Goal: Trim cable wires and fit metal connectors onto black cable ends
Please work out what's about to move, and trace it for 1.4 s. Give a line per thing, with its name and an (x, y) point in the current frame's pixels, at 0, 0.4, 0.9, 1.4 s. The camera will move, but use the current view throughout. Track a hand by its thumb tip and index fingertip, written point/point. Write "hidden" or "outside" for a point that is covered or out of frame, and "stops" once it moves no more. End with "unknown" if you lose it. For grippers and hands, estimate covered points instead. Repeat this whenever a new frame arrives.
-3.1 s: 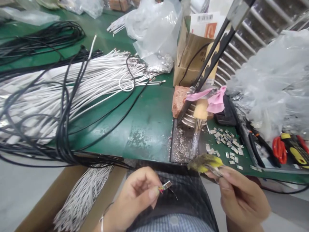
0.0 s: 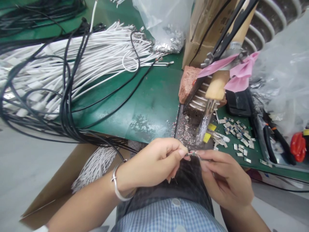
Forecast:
black cable with metal connector: (191, 153) (192, 153) (191, 151) (192, 163)
left hand: (187, 151)/(183, 166) (187, 148)/(184, 165) (187, 150)/(181, 166) (184, 163)/(184, 174)
right hand: (203, 166)/(201, 168) (204, 168)/(204, 168) (205, 168)/(202, 170) (207, 176)/(207, 179)

